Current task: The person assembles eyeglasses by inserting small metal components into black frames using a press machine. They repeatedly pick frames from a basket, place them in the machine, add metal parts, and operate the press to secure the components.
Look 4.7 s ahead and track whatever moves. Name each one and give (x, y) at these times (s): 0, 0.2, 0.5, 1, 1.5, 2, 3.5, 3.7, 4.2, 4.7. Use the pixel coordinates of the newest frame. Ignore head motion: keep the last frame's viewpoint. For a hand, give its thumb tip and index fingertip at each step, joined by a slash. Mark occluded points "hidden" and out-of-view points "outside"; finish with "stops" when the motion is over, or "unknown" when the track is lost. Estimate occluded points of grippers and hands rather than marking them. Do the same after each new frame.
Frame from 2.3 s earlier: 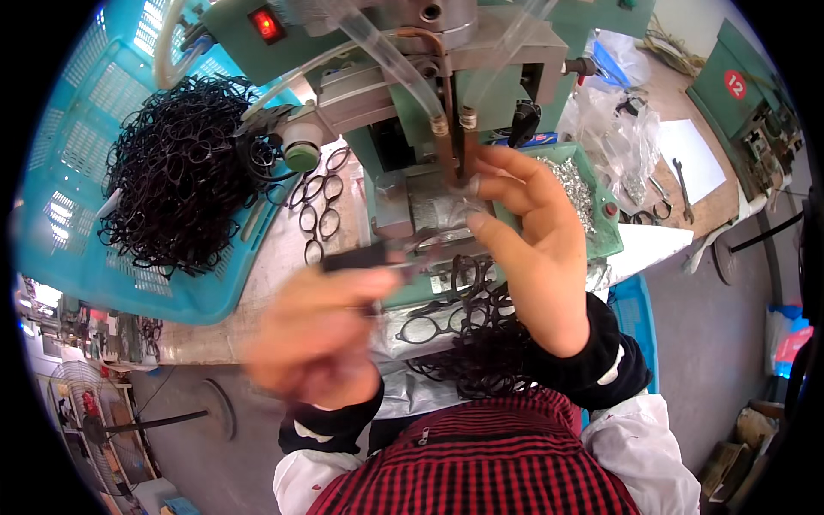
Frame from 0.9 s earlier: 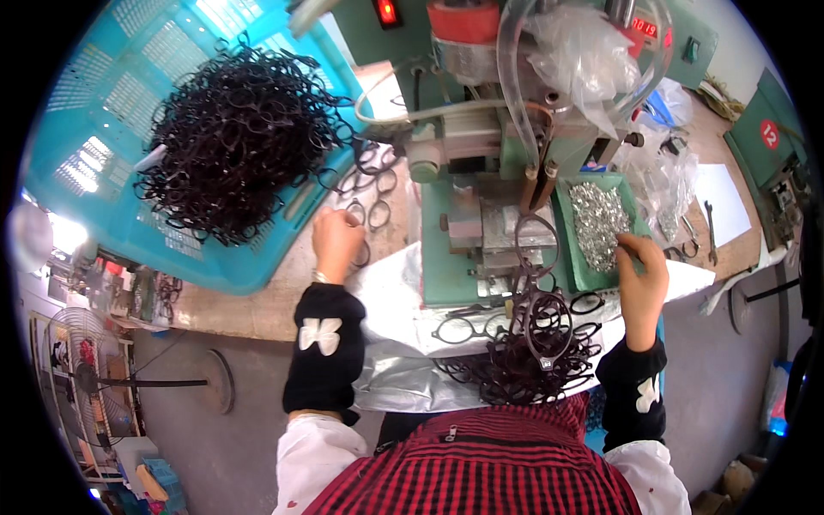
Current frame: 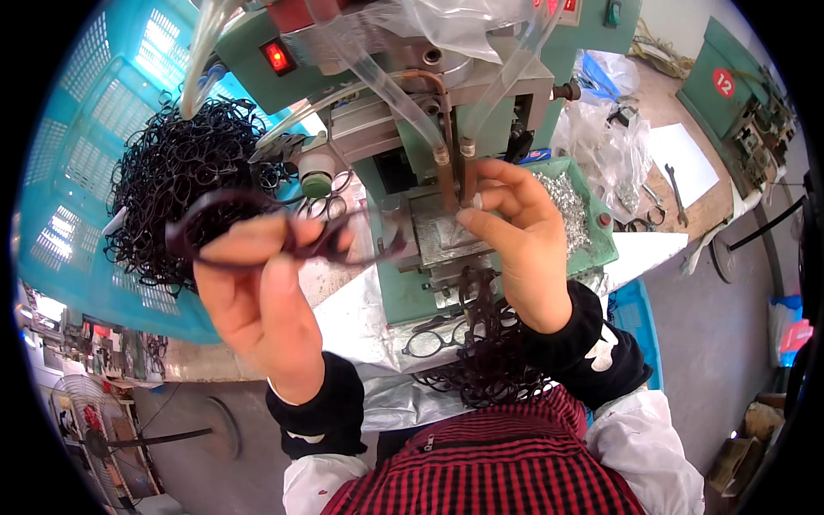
black eyeglass frame: (286, 234) (301, 218) (491, 294) (485, 294) (485, 294) (485, 294) hidden hidden hidden hidden
black eyeglass frame: (337, 219) (337, 219) (337, 219) (337, 219) (330, 228) (313, 261) (483, 293) stops
black eyeglass frame: hidden hidden hidden hidden hidden hidden hidden hidden (331, 200) (314, 274)
left hand: (275, 263)/(269, 234) (296, 242)/(285, 218) (474, 313)/(477, 314) (428, 356)/(434, 341) (314, 239)/(330, 232) (308, 257)/(305, 256) (458, 350)/(455, 332) (307, 242)/(302, 232) (332, 233)/(336, 224) (302, 268)/(303, 267)
right hand: (466, 216)/(473, 170) (464, 236)/(469, 177) (561, 220)/(562, 206) (556, 208)/(557, 202) (559, 205)/(558, 198) (516, 220)/(510, 201) (498, 227)/(497, 220) (536, 218)/(536, 210) (597, 252)/(598, 243) (472, 214)/(479, 181)

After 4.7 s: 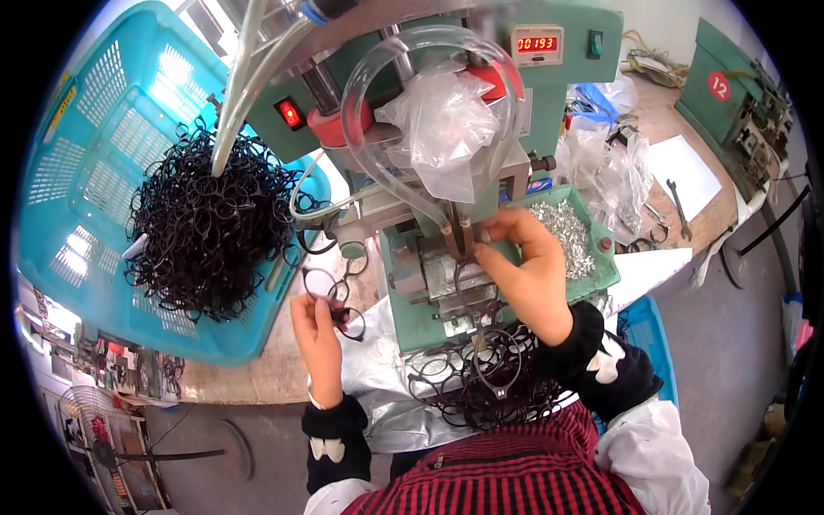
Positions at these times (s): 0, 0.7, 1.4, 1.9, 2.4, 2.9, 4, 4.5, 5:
black eyeglass frame: (333, 304) (399, 300) (491, 322) (491, 322) (491, 322) hidden hidden hidden hidden
black eyeglass frame: hidden hidden hidden hidden (318, 279) (295, 282) (493, 322) stops
black eyeglass frame: hidden hidden hidden hidden hidden hidden (284, 333) (273, 298) (271, 267)
left hand: (322, 298)/(323, 296) (401, 324)/(392, 311) (327, 323)/(328, 317) (309, 233)/(280, 235) (321, 292)/(316, 281) (308, 306)/(293, 279) (350, 370)/(356, 365) (293, 296)/(290, 301) (270, 278)/(262, 277)
right hand: (480, 249)/(486, 218) (505, 265)/(499, 233) (583, 238)/(581, 228) (576, 237)/(576, 228) (528, 246)/(527, 227) (471, 254)/(490, 195) (571, 233)/(572, 225) (551, 244)/(550, 233) (495, 243)/(501, 205)

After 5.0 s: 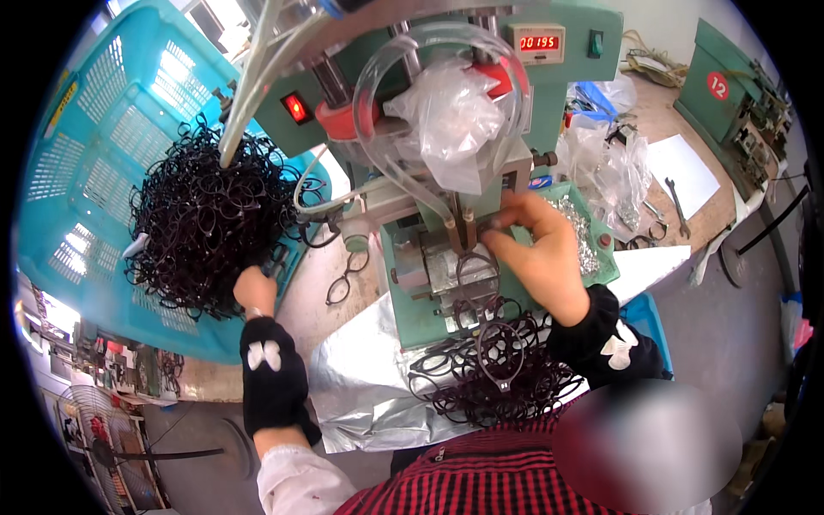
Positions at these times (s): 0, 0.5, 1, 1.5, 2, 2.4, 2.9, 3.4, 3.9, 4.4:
black eyeglass frame: (268, 268) (278, 288) (487, 331) (471, 338) (486, 305) (489, 316) (489, 316) (489, 316) hidden hidden
bunch of black eyeglass frames: hidden hidden hidden hidden (198, 234) (192, 217) (242, 214) (323, 278) stops
black eyeglass frame: hidden hidden hidden hidden hidden hidden hidden (305, 245) (320, 333) (484, 311)
left hand: (267, 279)/(259, 278) (273, 286)/(278, 274) (487, 344)/(515, 327) (465, 363)/(486, 353) (489, 332)/(515, 316) (198, 216)/(190, 215) (252, 216)/(247, 217) (311, 253)/(322, 262) (312, 337)/(308, 325) (485, 328)/(481, 333)
right hand: (491, 239)/(496, 202) (466, 249)/(476, 203) (564, 232)/(564, 219) (466, 275)/(469, 264) (589, 218)/(586, 209) (572, 226)/(571, 213) (600, 259)/(600, 251) (481, 246)/(486, 210) (471, 255)/(476, 207) (549, 240)/(550, 233)

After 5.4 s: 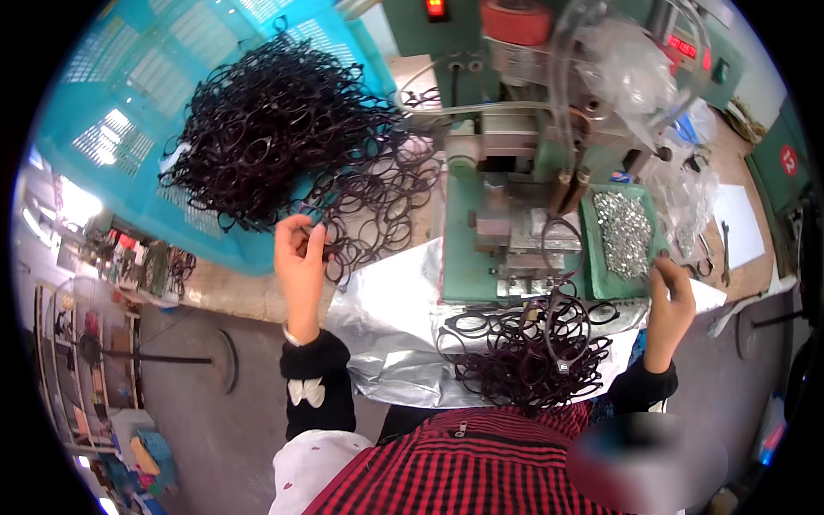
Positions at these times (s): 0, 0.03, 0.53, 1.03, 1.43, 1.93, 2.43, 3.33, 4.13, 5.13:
black eyeglass frame: hidden hidden (387, 233) (543, 305) (554, 289) (564, 289) (564, 289) hidden hidden hidden
black eyeglass frame: hidden hidden hidden hidden hidden hidden (300, 215) (398, 283) (562, 292) (562, 292)
left hand: (319, 227)/(309, 220) (328, 225)/(311, 208) (381, 222)/(381, 221) (525, 318)/(539, 314) (540, 309)/(558, 303) (262, 222)/(255, 215) (300, 193)/(304, 195) (392, 295)/(386, 275) (430, 305)/(434, 295) (368, 184)/(373, 180)
right hand: (653, 271)/(654, 262) (648, 272)/(649, 262) (565, 216)/(581, 181) (593, 222)/(607, 177) (622, 233)/(627, 226) (634, 228)/(637, 219) (664, 278)/(667, 271) (562, 220)/(574, 175) (654, 243)/(651, 232) (606, 234)/(606, 220)

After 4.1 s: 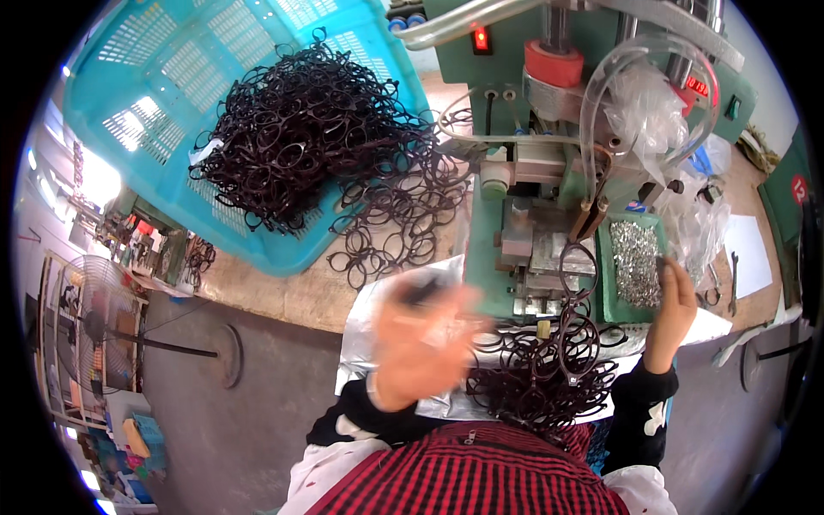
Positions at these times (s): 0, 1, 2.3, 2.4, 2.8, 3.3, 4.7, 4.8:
black eyeglass frame: hidden (389, 180) (568, 309) (569, 314) (569, 314) (569, 314) hidden hidden
black eyeglass frame: hidden hidden hidden hidden hidden (398, 179) (576, 310) (575, 311)
left hand: (455, 316)/(460, 306) (402, 198)/(407, 195) (545, 346)/(563, 335) (513, 359)/(532, 346) (412, 201)/(411, 189) (402, 187)/(406, 196) (560, 299)/(570, 323) (528, 338)/(539, 341)
right hand: (667, 272)/(665, 261) (621, 262)/(622, 248) (628, 256)/(632, 250) (637, 256)/(641, 251) (639, 250)/(641, 243) (641, 294)/(644, 280) (620, 231)/(622, 228) (629, 244)/(629, 240)

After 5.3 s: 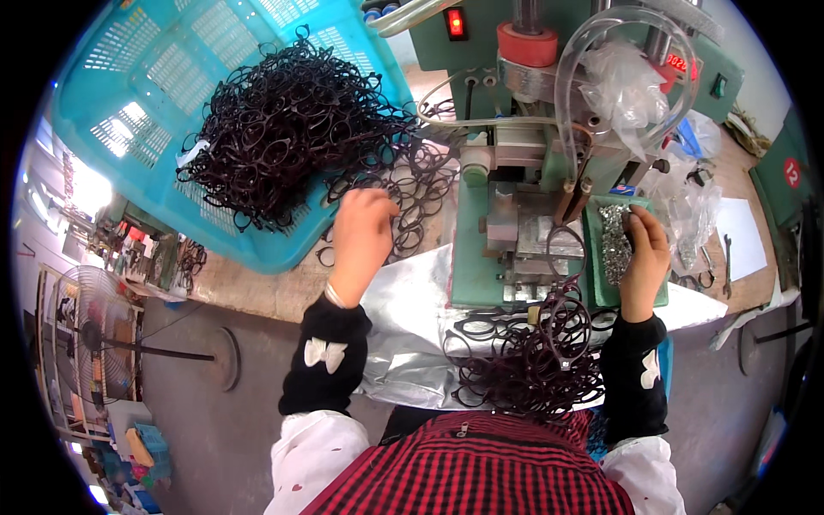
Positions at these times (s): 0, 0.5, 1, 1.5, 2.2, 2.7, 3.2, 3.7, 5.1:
black eyeglass frame: hidden (363, 179) (388, 191) (572, 297) (569, 298) (569, 298) (569, 298) hidden hidden
black eyeglass frame: hidden hidden hidden hidden hidden (353, 208) (360, 201) (476, 261) hidden
left hand: (383, 219)/(391, 214) (376, 187)/(373, 194) (373, 204)/(379, 196) (546, 309)/(562, 309) (358, 228)/(354, 214) (352, 194)/(361, 201) (353, 197)/(359, 190) (459, 311)/(462, 300) (372, 208)/(368, 197)
right hand: (636, 223)/(635, 212) (633, 269)/(634, 252) (572, 226)/(593, 184) (626, 252)/(632, 243) (638, 246)/(640, 236) (662, 294)/(667, 284) (570, 229)/(587, 194) (575, 238)/(589, 193) (583, 246)/(588, 237)

